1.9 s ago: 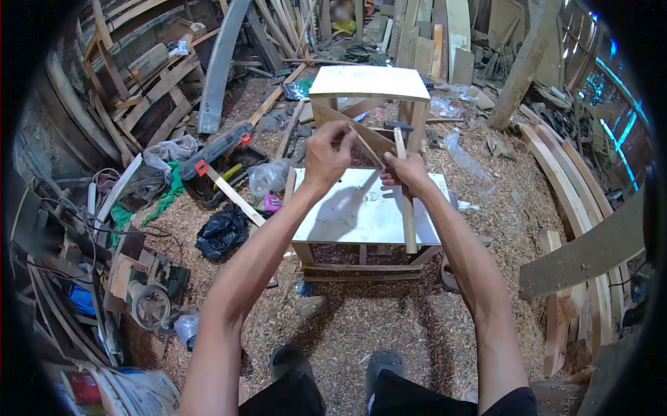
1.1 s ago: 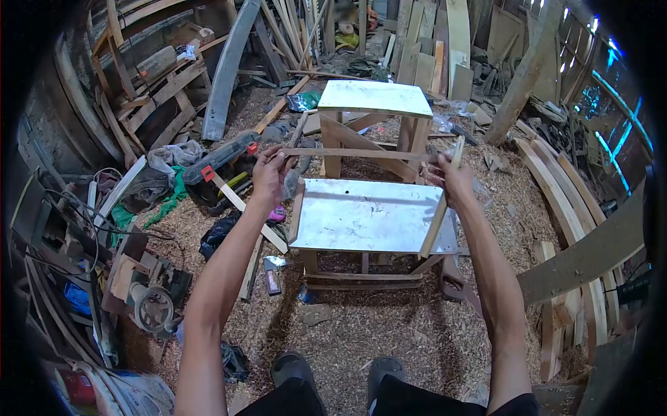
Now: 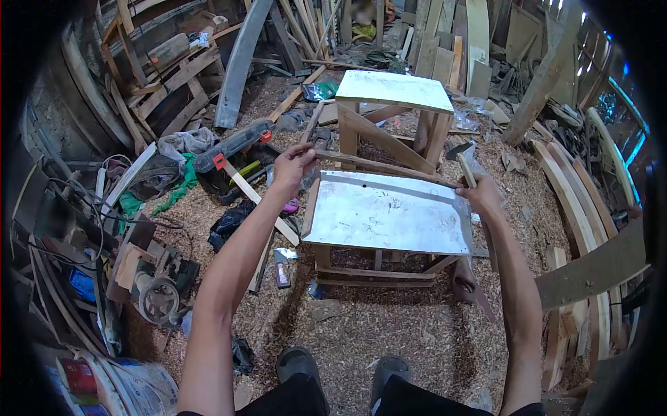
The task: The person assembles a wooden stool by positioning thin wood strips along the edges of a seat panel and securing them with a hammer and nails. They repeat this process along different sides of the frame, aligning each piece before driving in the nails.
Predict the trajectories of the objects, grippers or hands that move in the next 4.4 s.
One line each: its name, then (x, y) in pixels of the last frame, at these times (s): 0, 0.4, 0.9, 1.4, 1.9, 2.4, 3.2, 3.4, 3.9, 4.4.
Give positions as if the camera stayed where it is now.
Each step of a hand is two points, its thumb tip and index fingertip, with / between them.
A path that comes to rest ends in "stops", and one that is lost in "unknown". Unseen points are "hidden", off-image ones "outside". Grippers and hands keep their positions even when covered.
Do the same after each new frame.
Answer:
wooden-handled hammer: (478, 203) (477, 202) (477, 200) (482, 204) (483, 224) (443, 223) (462, 193) (474, 196) (478, 205) (474, 209)
thin wood strip: (386, 167) (387, 168) (389, 167) (390, 172) (390, 201) (357, 149) (397, 164) (396, 164) (393, 172) (388, 173)
left hand: (310, 149)/(310, 144) (312, 155)/(315, 152) (318, 158)/(315, 144) (312, 164)/(314, 160) (308, 200)/(310, 193) (344, 142)/(331, 129) (381, 168)/(386, 159) (346, 174)/(348, 168) (332, 167)/(335, 162) (315, 164)/(318, 161)
right hand: (456, 192)/(461, 184) (457, 191)/(462, 179) (457, 190)/(462, 181) (461, 191)/(465, 180) (462, 220)/(466, 206) (415, 205)/(425, 204) (451, 146)/(455, 154) (470, 153)/(471, 162) (464, 176)/(467, 179) (460, 179)/(464, 187)

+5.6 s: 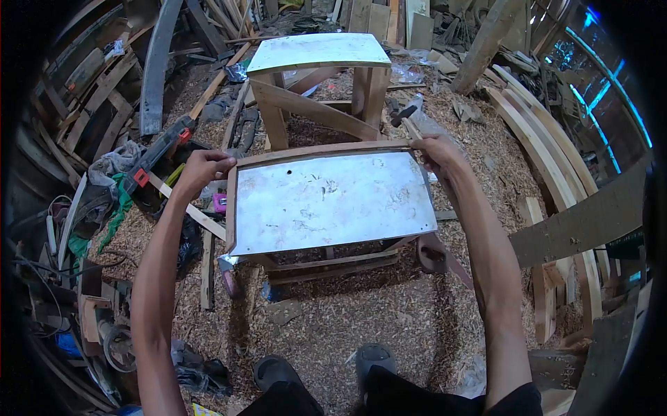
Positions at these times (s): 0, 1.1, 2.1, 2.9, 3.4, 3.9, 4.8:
left hand: (233, 161)/(233, 162) (232, 157)/(231, 164) (229, 160)/(231, 160) (246, 162)/(248, 154) stops

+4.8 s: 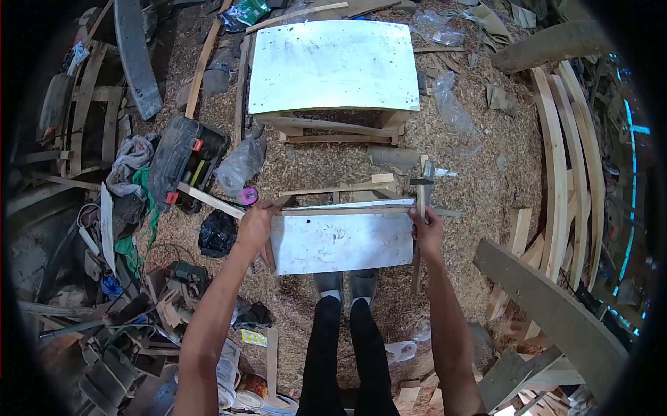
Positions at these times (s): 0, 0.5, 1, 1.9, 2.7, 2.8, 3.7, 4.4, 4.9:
wooden-handled hammer: (421, 229) (421, 227) (421, 223) (420, 226) (421, 226) (421, 226) (420, 225) (376, 235) (376, 236)
thin wood strip: (344, 210) (346, 208) (332, 208) stops
left hand: (269, 215)/(277, 210) (274, 217)/(281, 207) (313, 216)/(314, 205) (321, 210)/(320, 206) stops
right hand: (412, 209)/(412, 211) (411, 204)/(411, 207) (410, 204)/(411, 205) (411, 200)/(411, 206) (412, 204)/(415, 209) (412, 205)/(413, 210) (413, 200)/(413, 207) (371, 237)/(377, 230) (369, 237)/(375, 234)

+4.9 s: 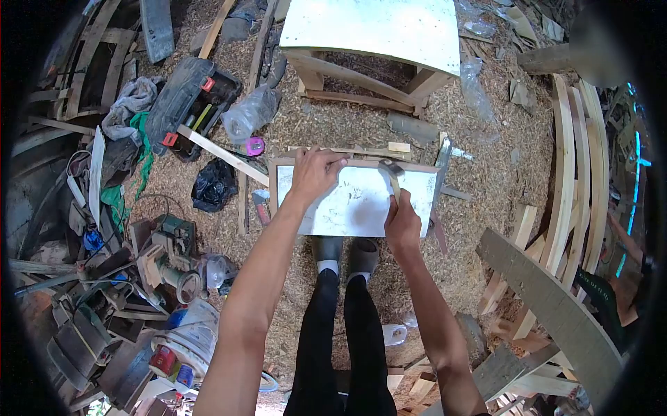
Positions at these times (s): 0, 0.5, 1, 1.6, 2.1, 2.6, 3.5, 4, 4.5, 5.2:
wooden-handled hammer: (398, 198) (393, 194) (386, 187) (309, 139) (300, 141) (315, 137) (387, 193) (391, 196) (454, 195) (448, 188)
thin wood strip: (357, 163) (357, 162) (352, 161) (333, 157) (333, 157) (333, 157) (360, 161) (361, 160) (359, 160) (351, 159)
left hand: (345, 162)/(344, 159) (345, 162)/(343, 158) (345, 162)/(341, 156) (277, 173)/(265, 167) (272, 166)/(265, 162) (277, 165)/(261, 156) (348, 166)/(353, 154) (345, 165)/(352, 154) (252, 160)/(247, 162) (269, 164)/(266, 154)
right hand: (391, 198)/(398, 196) (389, 196)/(395, 194) (379, 190)/(386, 183) (299, 147)/(305, 135) (293, 142)/(293, 132) (312, 146)/(313, 135) (386, 199)/(393, 200) (390, 201)/(397, 199) (450, 165)/(447, 176) (439, 164)/(440, 165)

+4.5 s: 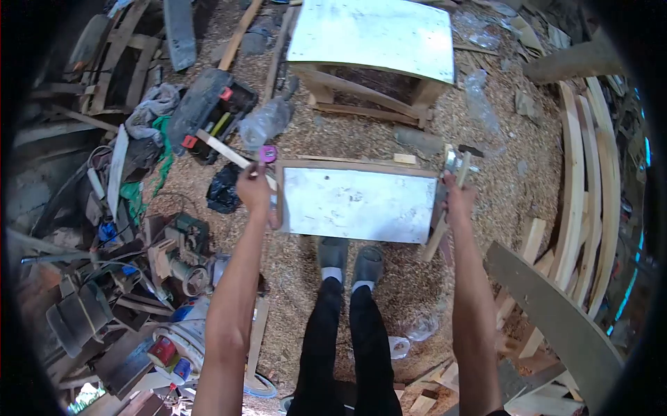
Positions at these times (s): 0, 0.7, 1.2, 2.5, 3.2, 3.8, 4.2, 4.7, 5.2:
wooden-handled hammer: (451, 201) (446, 194) (447, 194) (438, 228) (396, 307) (397, 247) (399, 251) (413, 296) (431, 289)
thin wood strip: hidden hidden hidden hidden (349, 226) (349, 226) (343, 235) (336, 279) (348, 249)
left hand: (261, 163)/(257, 165) (276, 167)/(274, 158) (276, 166)/(278, 157) (280, 218)/(278, 215) (292, 289)/(291, 286) (303, 236)/(302, 224) (304, 234)/(305, 226) (274, 260)/(278, 257) (281, 247)/(280, 239)
right hand: (447, 171)/(445, 182) (436, 170)/(439, 173) (437, 172)/(442, 175) (431, 213)/(437, 210) (395, 309)/(399, 299) (393, 244)/(392, 239) (395, 246)/(391, 233) (398, 298)/(405, 287) (424, 265)/(428, 259)

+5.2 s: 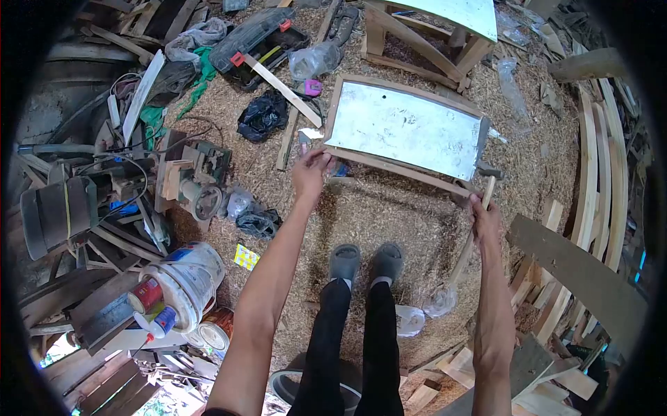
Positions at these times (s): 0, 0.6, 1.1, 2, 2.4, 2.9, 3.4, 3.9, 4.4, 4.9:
wooden-handled hammer: (476, 226) (470, 212) (470, 209) (471, 208) (470, 209) (470, 209) (479, 220) (417, 219) (372, 194) hidden
thin wood strip: (398, 170) (399, 158) (401, 158) (398, 157) (398, 156) (398, 157) (392, 153) stops
left hand: (328, 155)/(326, 149) (326, 145)/(324, 142) (324, 141)/(321, 138) (321, 144)/(316, 137) (323, 142)/(317, 136) (323, 143)/(320, 137) (311, 169)/(310, 166) (329, 208)/(329, 202) (303, 161)/(300, 156) (255, 142)/(258, 135)
right hand: (472, 196)/(473, 194) (467, 186)/(469, 182) (468, 185)/(471, 183) (468, 180)/(471, 179) (468, 180)/(471, 178) (468, 179)/(471, 177) (480, 197)/(486, 197) (405, 215)/(402, 205) (355, 189)/(353, 180) (269, 133)/(261, 127)

